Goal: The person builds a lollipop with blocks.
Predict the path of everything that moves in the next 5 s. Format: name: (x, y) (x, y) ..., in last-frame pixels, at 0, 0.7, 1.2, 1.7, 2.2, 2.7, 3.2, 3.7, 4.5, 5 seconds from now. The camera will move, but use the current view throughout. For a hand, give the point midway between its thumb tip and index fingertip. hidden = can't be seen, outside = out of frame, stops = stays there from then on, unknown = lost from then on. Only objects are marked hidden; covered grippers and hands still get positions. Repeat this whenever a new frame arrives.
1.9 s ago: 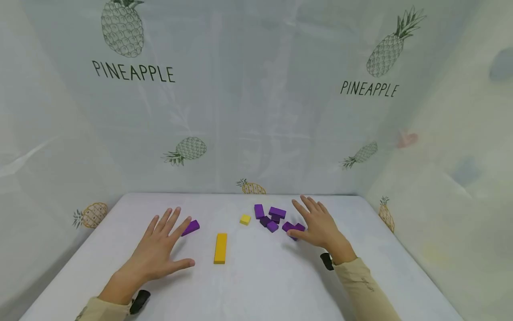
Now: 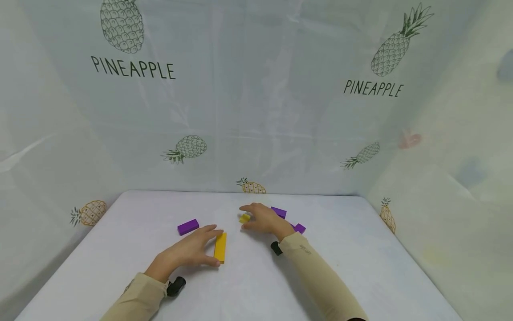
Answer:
long yellow block: (220, 247) (220, 247) (221, 248) (228, 256) (234, 262) (237, 263) (237, 265) stops
small yellow cube: (244, 218) (244, 220) (245, 222) (243, 228) (239, 235) (237, 239) (237, 241) stops
left hand: (221, 251) (219, 255) (220, 255) (228, 265) (234, 270) (237, 273) (237, 274) stops
right hand: (241, 221) (241, 224) (244, 226) (244, 231) (239, 237) (237, 243) (237, 245) stops

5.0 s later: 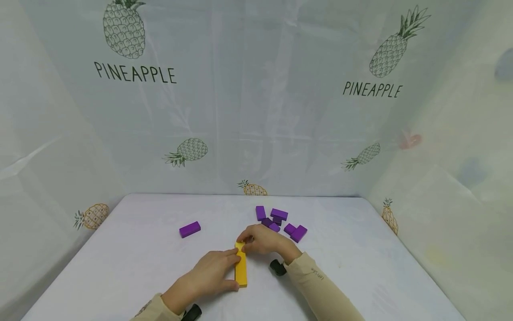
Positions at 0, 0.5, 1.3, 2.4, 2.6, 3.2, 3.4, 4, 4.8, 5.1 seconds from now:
purple rectangular block: (261, 213) (261, 213) (260, 213) (246, 224) (246, 225) (241, 234) (240, 236) stops
right hand: (240, 250) (253, 223) (257, 217) (244, 226) (244, 228) (241, 236) (240, 238) stops

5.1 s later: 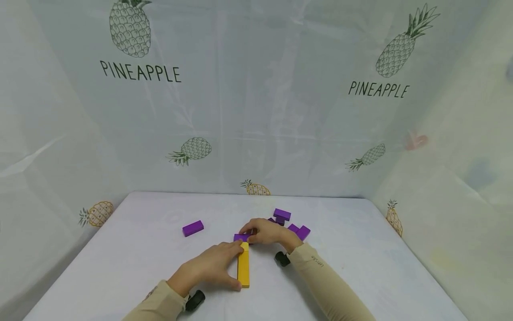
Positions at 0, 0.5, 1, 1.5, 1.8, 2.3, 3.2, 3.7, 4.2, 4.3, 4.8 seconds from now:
dark purple cube: (271, 220) (271, 220) (271, 220) (271, 220) (271, 220) (268, 223) (252, 227) (250, 226) (246, 227) (245, 227) (240, 229)
right hand: (243, 241) (244, 241) (244, 242) (261, 228) (269, 228) (268, 227) (253, 228) (250, 228) (246, 228) (245, 228) (240, 230)

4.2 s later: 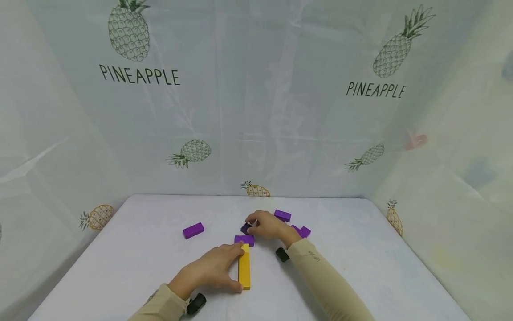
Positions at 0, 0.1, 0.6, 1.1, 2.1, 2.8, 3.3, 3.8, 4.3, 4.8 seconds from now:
small purple cube: hidden hidden hidden hidden (276, 231) (271, 230) (270, 232) (263, 231) (256, 230) (253, 230)
right hand: (246, 230) (245, 230) (240, 231) (238, 233) (267, 224) (268, 235) (270, 236) (262, 235) (256, 233) (253, 232)

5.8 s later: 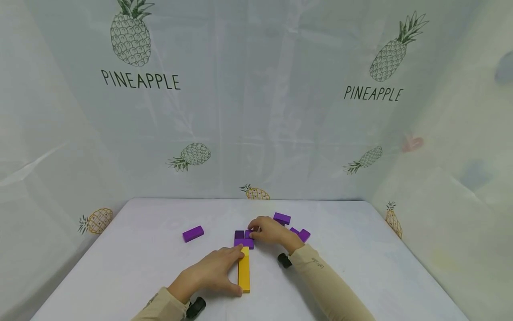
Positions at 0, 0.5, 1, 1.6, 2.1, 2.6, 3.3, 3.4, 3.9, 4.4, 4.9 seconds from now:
purple rectangular block: (303, 236) (303, 236) (303, 236) (303, 236) (303, 236) (303, 236) (302, 238) (302, 238) (299, 245) (286, 247) (271, 241)
right hand: (249, 236) (248, 236) (248, 236) (276, 219) (289, 227) (300, 239) (302, 241) (302, 241) (298, 250) (285, 250) (270, 245)

